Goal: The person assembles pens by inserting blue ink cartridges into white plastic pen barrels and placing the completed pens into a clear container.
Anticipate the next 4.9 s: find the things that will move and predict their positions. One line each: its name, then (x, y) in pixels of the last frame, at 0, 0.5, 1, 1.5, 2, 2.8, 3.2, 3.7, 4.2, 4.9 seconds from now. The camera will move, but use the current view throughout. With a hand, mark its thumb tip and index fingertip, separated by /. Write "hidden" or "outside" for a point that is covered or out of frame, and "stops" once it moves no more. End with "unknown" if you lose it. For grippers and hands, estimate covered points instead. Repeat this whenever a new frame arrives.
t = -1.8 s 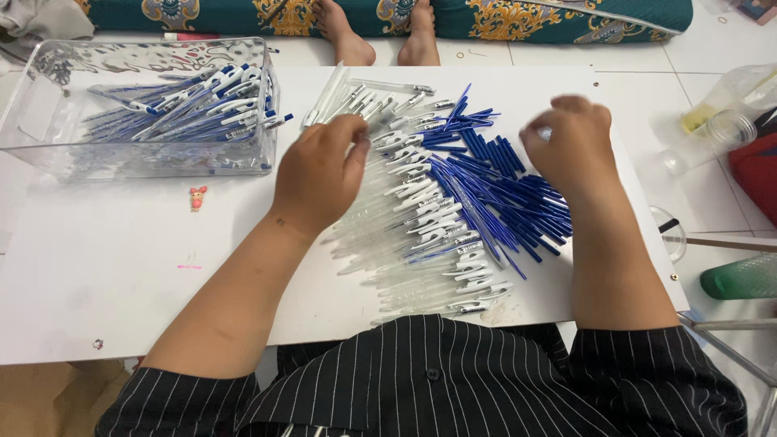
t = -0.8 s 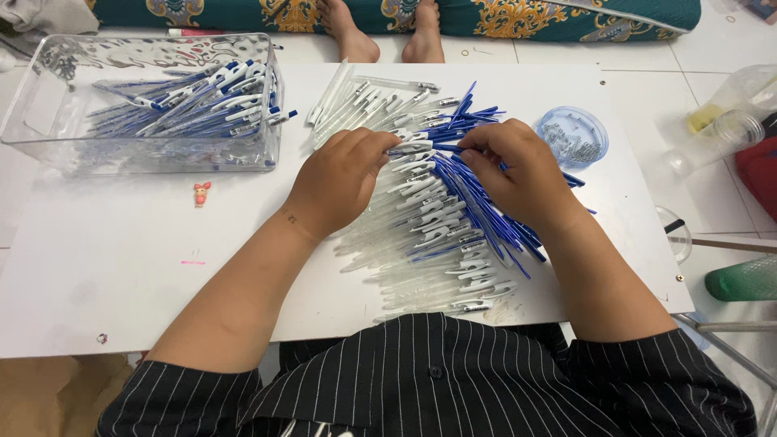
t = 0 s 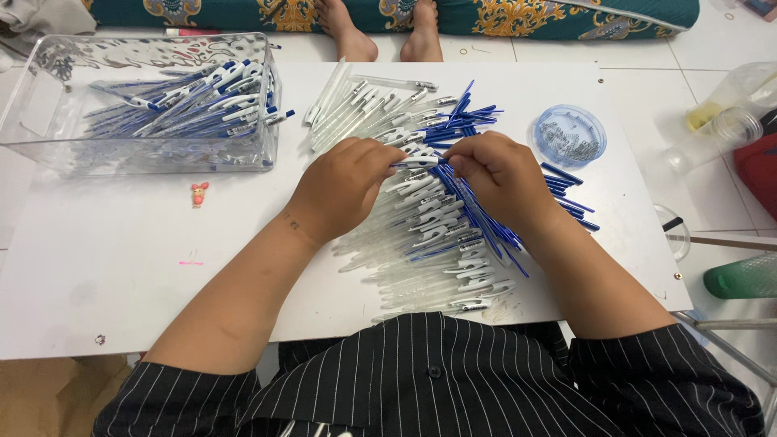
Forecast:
right hand: (458, 151)/(448, 152) (456, 149)/(443, 157) (457, 148)/(446, 155) (451, 148)/(440, 139) (459, 145)/(451, 129) (449, 155)/(439, 148) (448, 161)/(453, 119) (464, 139)/(457, 147) (451, 153)/(444, 163) (462, 148)/(453, 148)

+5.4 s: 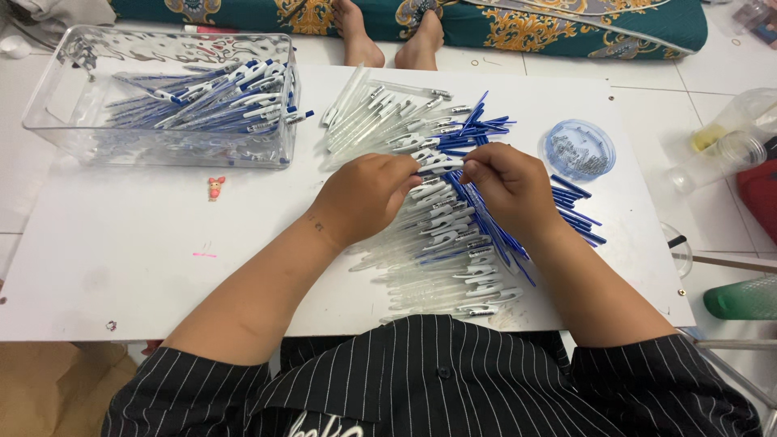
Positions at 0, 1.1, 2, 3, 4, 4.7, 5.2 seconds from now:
clear pen barrel with white clip: (426, 168) (215, 64) hidden hidden hidden hidden hidden
clear pen barrel with white clip: hidden hidden (389, 148) (389, 150) (420, 162) (420, 160) (407, 150)
small metal spring: hidden hidden hidden (548, 121) (460, 156) hidden hidden
left hand: (416, 179)/(415, 174) (208, 79)/(210, 70) (373, 163)/(373, 156) (375, 161)/(374, 155) (407, 173)/(413, 173) (409, 170)/(414, 167) (396, 159)/(398, 158)
right hand: (468, 157)/(460, 162) (567, 107)/(565, 112) (584, 134)/(586, 127) (562, 120)/(565, 113) (472, 165)/(472, 156) (467, 163)/(464, 144) (499, 189)/(490, 179)

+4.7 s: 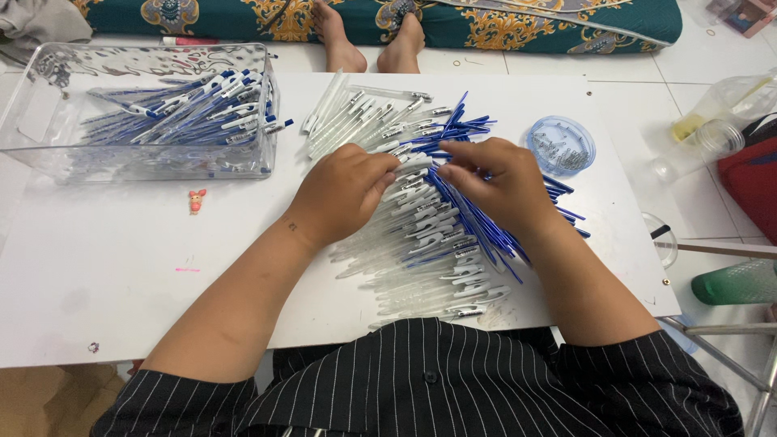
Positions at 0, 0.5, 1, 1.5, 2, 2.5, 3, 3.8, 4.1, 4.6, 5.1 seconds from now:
clear pen barrel with white clip: (402, 164) (389, 154) (388, 154) (389, 152) (386, 151) (399, 163) (375, 137) (391, 152) (396, 159) (404, 173) (400, 161)
thin blue ink cartridge: hidden hidden (460, 179) (455, 160) (442, 153) (434, 161) hidden hidden hidden hidden hidden
short blue pen plunger: hidden hidden hidden hidden hidden hidden hidden (439, 152) (438, 156) (441, 171) (446, 155)
left hand: (391, 174)/(396, 171) (378, 164)/(380, 162) (376, 164)/(379, 162) (377, 161)/(382, 159) (369, 156)/(377, 155) (387, 173)/(392, 166) (364, 144)/(366, 142) (379, 156)/(384, 154) (384, 162)/(391, 161) (393, 175)/(401, 172) (387, 176)/(396, 166)
right hand: (449, 165)/(444, 146) (482, 189)/(474, 179) (473, 186)/(471, 179) (470, 165)/(462, 155) (470, 155)/(460, 148) (449, 169)/(440, 151) (504, 132)/(506, 121) (462, 157)/(454, 149) (458, 158)/(451, 153) (447, 165)/(439, 164) (458, 152)/(446, 148)

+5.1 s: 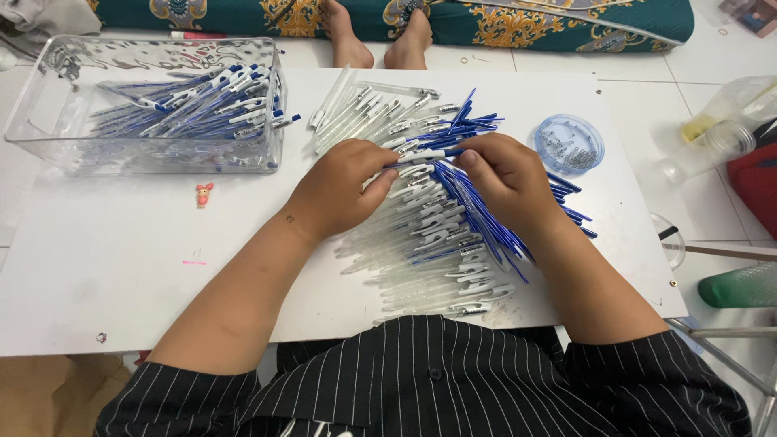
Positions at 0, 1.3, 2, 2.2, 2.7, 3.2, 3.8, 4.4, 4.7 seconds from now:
clear pen barrel with white clip: (407, 158) (213, 86) hidden hidden hidden hidden hidden hidden hidden
clear pen barrel with white clip: hidden hidden hidden (369, 141) (373, 141) (384, 142) (413, 155) (414, 145) (386, 124)
small metal spring: hidden hidden hidden hidden hidden (566, 125) (462, 148) hidden hidden
left hand: (393, 173)/(402, 162) (196, 99)/(207, 82) (358, 154)/(360, 141) (353, 157)/(356, 147) (346, 149)/(346, 146) (353, 145)/(358, 144) (387, 160)/(394, 161) (387, 159)/(386, 153) (367, 143)/(364, 133)
right hand: (464, 149)/(452, 145) (524, 119)/(522, 115) (572, 132)/(564, 131) (571, 137)/(572, 128) (566, 146)/(567, 136) (576, 130)/(575, 120) (476, 141)/(470, 133) (470, 145)/(466, 127) (493, 144)/(488, 132)

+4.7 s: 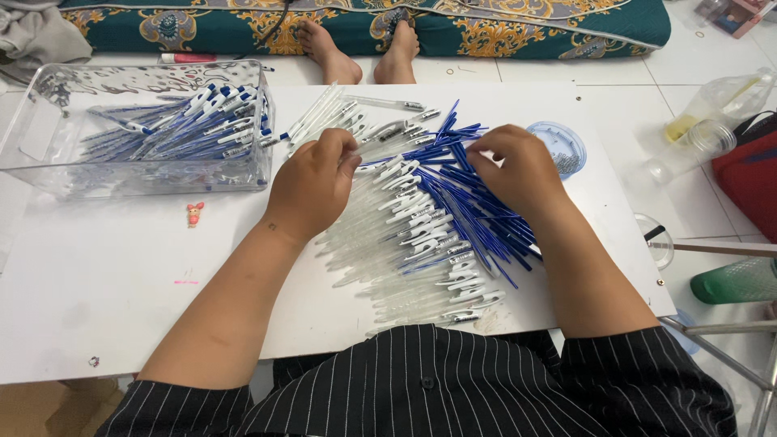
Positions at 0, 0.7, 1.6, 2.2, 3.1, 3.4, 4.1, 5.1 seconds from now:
clear pen barrel with white clip: (370, 138) (378, 154) (382, 164) (386, 166) (374, 157) (374, 160) (344, 126) (375, 157)
thin blue ink cartridge: hidden hidden hidden hidden hidden hidden (469, 181) (483, 128)
left hand: (353, 158)/(350, 148) (356, 171)/(356, 163) (361, 176)/(361, 169) (365, 176)/(364, 168) (361, 166)/(368, 150) (363, 167)/(367, 154) (344, 148)/(351, 143) (367, 169)/(375, 158)
right hand: (476, 154)/(470, 143) (464, 177)/(459, 170) (458, 179)/(453, 173) (453, 157)/(440, 156) (471, 170)/(466, 162) (463, 179)/(461, 171) (475, 177)/(473, 173) (531, 105)/(521, 126)

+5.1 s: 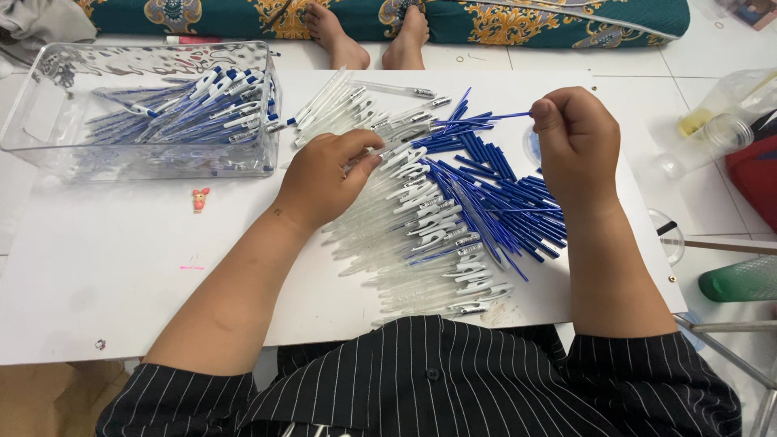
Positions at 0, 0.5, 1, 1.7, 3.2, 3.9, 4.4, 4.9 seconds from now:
clear pen barrel with white clip: (384, 144) (397, 151) (388, 148) (390, 152) (405, 154) (201, 93) hidden hidden
thin blue ink cartridge: (495, 117) (449, 139) hidden hidden hidden hidden hidden hidden
short blue pen plunger: hidden hidden (460, 161) (442, 147) (455, 151) hidden hidden hidden
left hand: (375, 157)/(383, 145) (377, 168)/(387, 155) (373, 159)/(378, 147) (372, 161)/(381, 150) (387, 164)/(396, 159) (176, 111)/(194, 103) (327, 128)/(336, 121) (350, 173)/(345, 172)
right hand: (548, 93)/(536, 115) (481, 134)/(477, 130) (472, 166)/(466, 156) (459, 152)/(453, 146) (460, 153)/(452, 148) (507, 121)/(504, 125) (555, 102)/(551, 106) (559, 133)/(558, 133)

